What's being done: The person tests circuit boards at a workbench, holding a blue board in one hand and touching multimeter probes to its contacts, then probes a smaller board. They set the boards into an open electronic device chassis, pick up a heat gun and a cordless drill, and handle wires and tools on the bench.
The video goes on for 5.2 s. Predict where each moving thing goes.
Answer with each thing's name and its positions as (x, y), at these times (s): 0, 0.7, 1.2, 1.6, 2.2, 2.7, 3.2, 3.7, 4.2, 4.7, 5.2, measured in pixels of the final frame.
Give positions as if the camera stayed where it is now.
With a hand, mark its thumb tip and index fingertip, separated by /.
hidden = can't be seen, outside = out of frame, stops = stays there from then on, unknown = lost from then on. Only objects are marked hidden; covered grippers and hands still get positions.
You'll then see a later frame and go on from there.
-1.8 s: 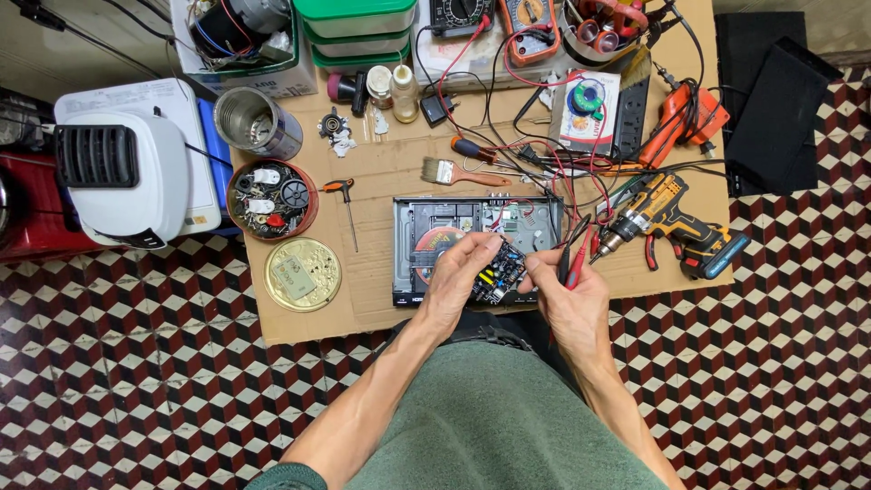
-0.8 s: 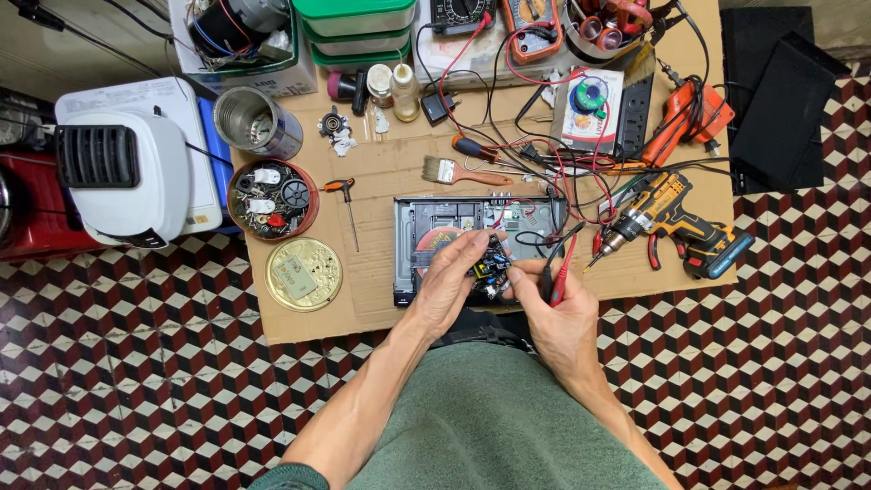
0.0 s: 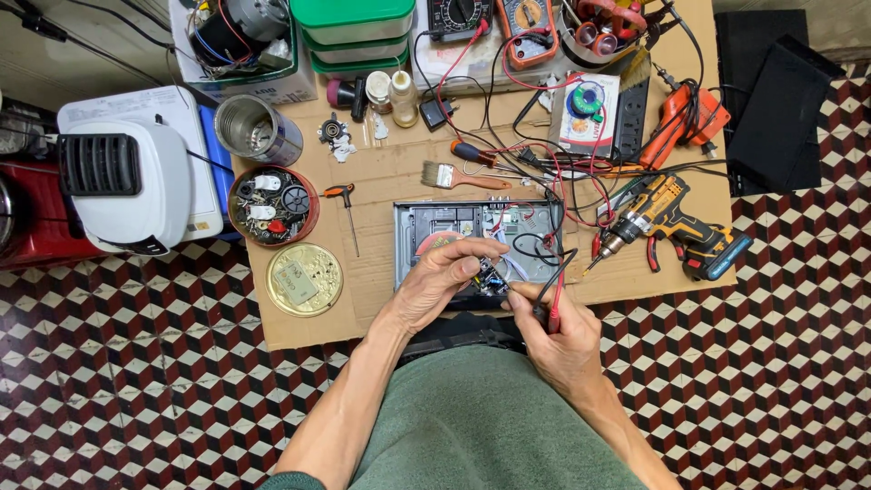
dark blue circuit board: (489, 279) (475, 285) (488, 283) (450, 252) (447, 257) (489, 284) (523, 310) (519, 298) (504, 326) (532, 297) (556, 253)
red and black multimeter probes: (547, 313) (520, 333) (531, 318) (785, 251) (627, 224) (590, 186) stops
left hand: (473, 264)/(492, 258) (453, 281)/(485, 262) (467, 273)/(490, 270) (436, 231)/(452, 232) (439, 255)/(442, 236) (478, 282)/(470, 269) (518, 311)/(504, 294) (517, 303)/(496, 284) (499, 330)/(483, 317) (528, 297)/(513, 288) (509, 249)/(483, 244)
right hand: (515, 298)/(518, 286) (494, 318)/(502, 303) (506, 305)/(514, 291) (784, 202)/(768, 202) (653, 183)/(635, 207) (585, 228)/(588, 230) (574, 243)/(579, 244) (593, 239)/(590, 213) (524, 277)/(512, 254) (544, 271)/(534, 273) (566, 237)/(557, 238)

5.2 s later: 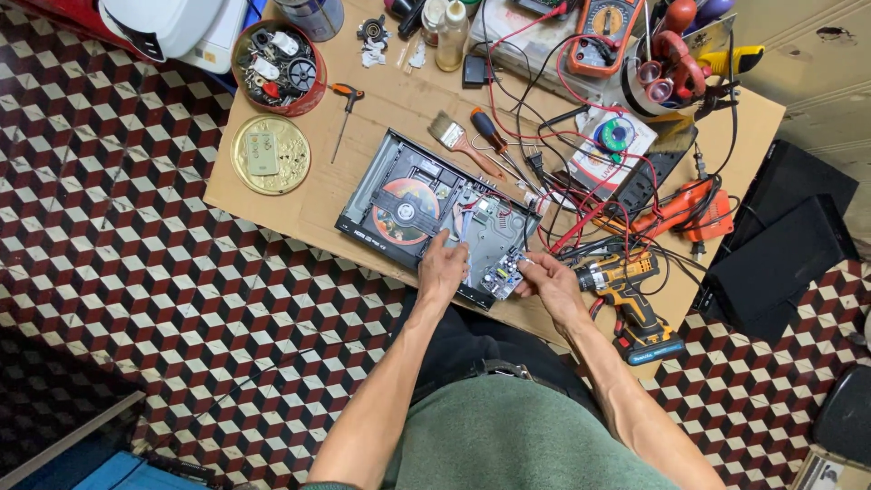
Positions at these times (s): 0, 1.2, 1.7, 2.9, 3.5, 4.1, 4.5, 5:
dark blue circuit board: (506, 274) (501, 271) (501, 273) (488, 266) (491, 265) (474, 284) (407, 267) (431, 271)
left hand: (466, 245)/(448, 229) (469, 203)/(466, 208) (457, 195)/(451, 195) (356, 266)/(347, 257) (405, 272)/(405, 270) (463, 291)/(468, 285) (398, 278)/(399, 269) (420, 280)/(421, 271)
right hand: (522, 264)/(515, 262) (515, 264)/(512, 266) (516, 266)/(514, 266) (501, 263)/(504, 251) (505, 258)/(509, 255) (506, 287)/(502, 277) (540, 274)/(533, 286) (497, 278)/(498, 271)

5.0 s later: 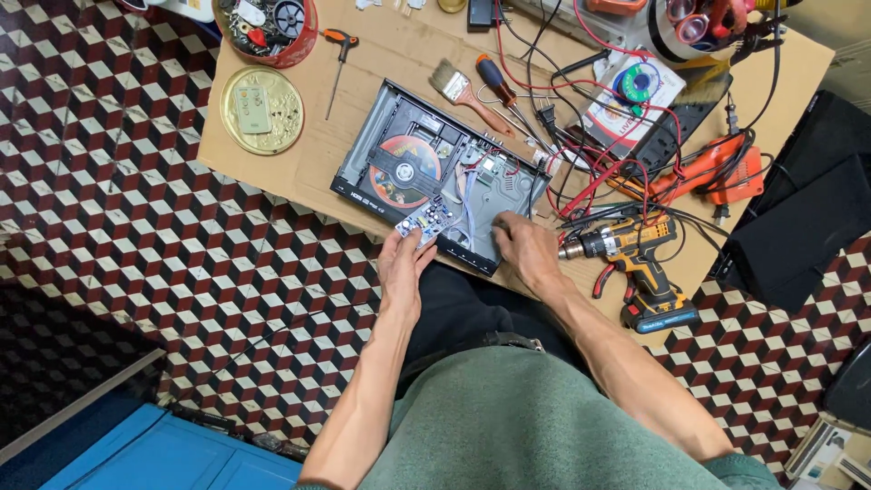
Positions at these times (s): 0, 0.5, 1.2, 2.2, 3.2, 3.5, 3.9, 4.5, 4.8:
dark blue circuit board: (426, 220) (434, 220) (444, 217) (490, 207) (501, 201) (518, 196) (551, 164) (526, 190) (526, 190)
orange soldering gun: (720, 169) (720, 169) (720, 169) (720, 169) (720, 169) (720, 169) (741, 165) (789, 202) (713, 213)
left hand: (414, 230)/(416, 221) (423, 229)/(424, 220) (432, 225)/(431, 216) (484, 194)/(496, 191) (502, 209)/(492, 183) (508, 199)/(503, 170) (569, 195)/(557, 167) (776, 187)/(766, 167) (699, 173)/(718, 162)
right hand: (497, 229)/(498, 222) (488, 226)/(496, 225) (496, 222)/(502, 222) (515, 251)/(518, 215) (655, 236)/(647, 234) (691, 204)/(684, 201) (705, 162)/(698, 180) (694, 227)/(734, 220) (613, 253)/(650, 238)

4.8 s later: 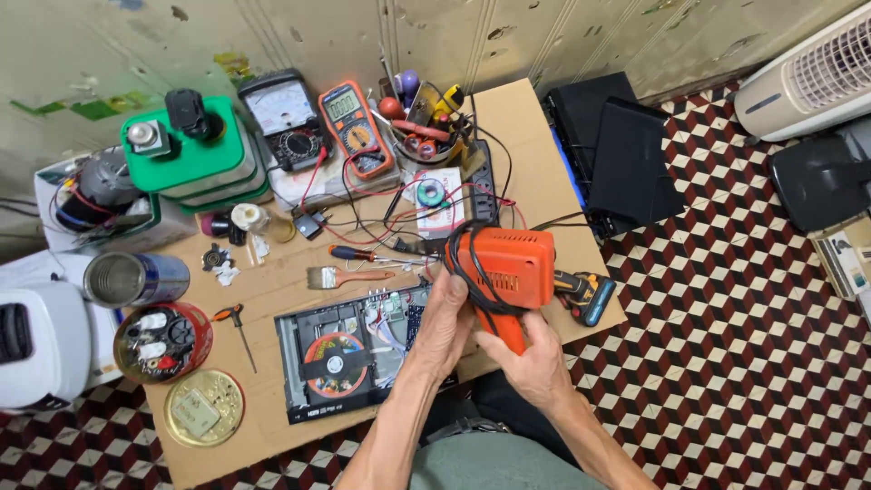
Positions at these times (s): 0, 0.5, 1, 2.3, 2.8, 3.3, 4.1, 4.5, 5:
orange soldering gun: (502, 272) (478, 249) (507, 268) (508, 295) (489, 339) (451, 403) (449, 376) (472, 346) (556, 389)
left hand: (454, 281)/(477, 243) (467, 311)/(470, 275) (465, 306)/(473, 297) (492, 314)/(467, 272) (485, 343)/(476, 321) (432, 378)/(458, 343) (455, 351)/(472, 311) (466, 315)/(467, 304) (534, 342)/(534, 320)
right hand: (487, 332)/(501, 300) (473, 311)/(461, 283) (541, 288)/(543, 273) (523, 341)/(519, 345) (472, 398)/(489, 382) (521, 335)/(460, 324) (727, 424)/(709, 409) (767, 470)/(753, 455) (574, 365)/(558, 332)

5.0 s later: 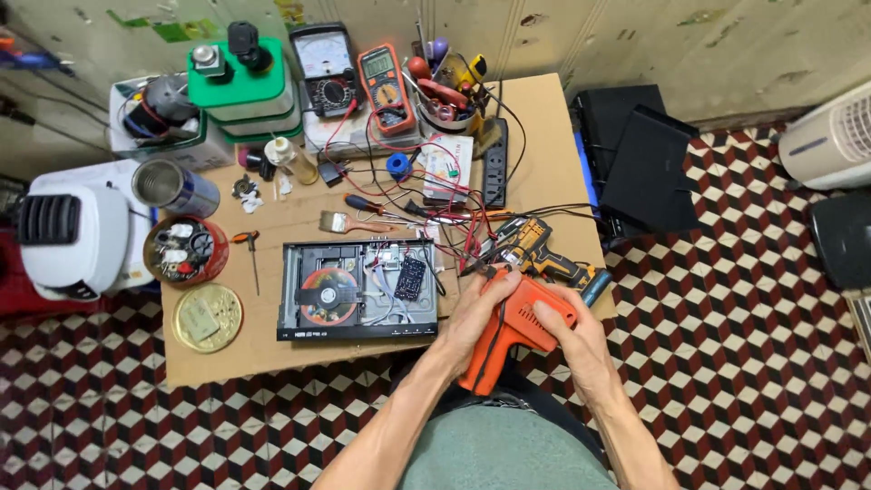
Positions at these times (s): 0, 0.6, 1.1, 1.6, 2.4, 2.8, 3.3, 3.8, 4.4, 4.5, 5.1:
orange soldering gun: (520, 318) (546, 347) (515, 373) (514, 358) (450, 344) (453, 325) (471, 284) (550, 256) (599, 179) (602, 170) (546, 160)
yellow and black cordless drill: (542, 253) (542, 253) (542, 253) (542, 253) (537, 256) (623, 315) (558, 285) stops
left hand: (510, 276)/(518, 267) (586, 412)/(550, 334) (545, 377)/(512, 347) (548, 399)/(559, 365) (477, 379)/(486, 342) (474, 358)/(489, 324) (494, 316)/(515, 298) (552, 293)/(567, 283) (544, 247)/(567, 254) (548, 271)/(564, 280) (539, 327)/(536, 317)
right hand: (545, 311)/(541, 288) (555, 322)/(524, 323) (569, 337)/(555, 320) (566, 383)/(584, 399) (555, 281)/(563, 262) (597, 341)/(620, 351) (532, 304)/(550, 311) (560, 266)/(534, 258) (625, 170)/(617, 165) (624, 157)/(617, 154) (562, 154)/(578, 150)

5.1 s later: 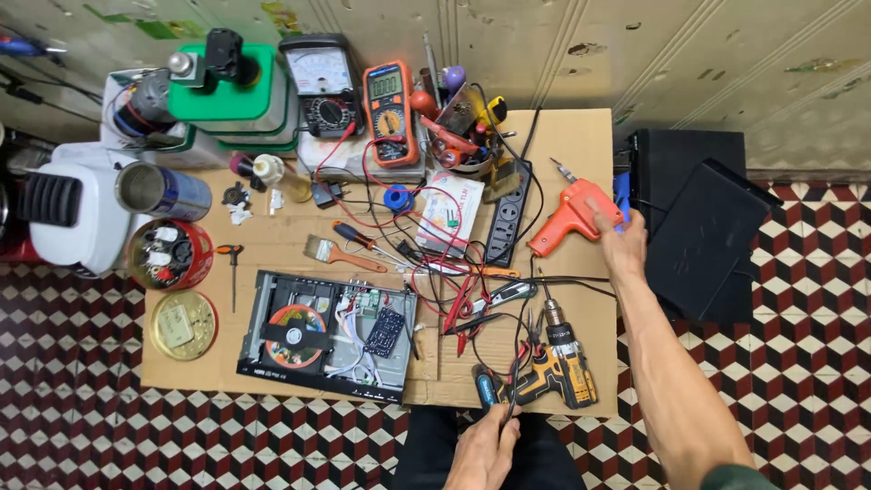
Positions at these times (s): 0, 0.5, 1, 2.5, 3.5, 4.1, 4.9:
small green circuit module: (452, 222) (452, 227) (458, 222) (294, 337) (275, 335) (281, 344) (290, 345)
left hand: (511, 423)/(512, 407) (454, 239)/(445, 227) (465, 226)/(449, 222) (294, 350)/(293, 324) (268, 351)/(262, 331) (276, 359)/(267, 341) (289, 354)/(288, 338)
right hand: (598, 214)/(622, 209) (520, 362)/(542, 342) (502, 390)/(516, 382) (331, 326)/(324, 330) (320, 327)/(311, 329) (327, 332)/(317, 335) (327, 341)/(322, 342)

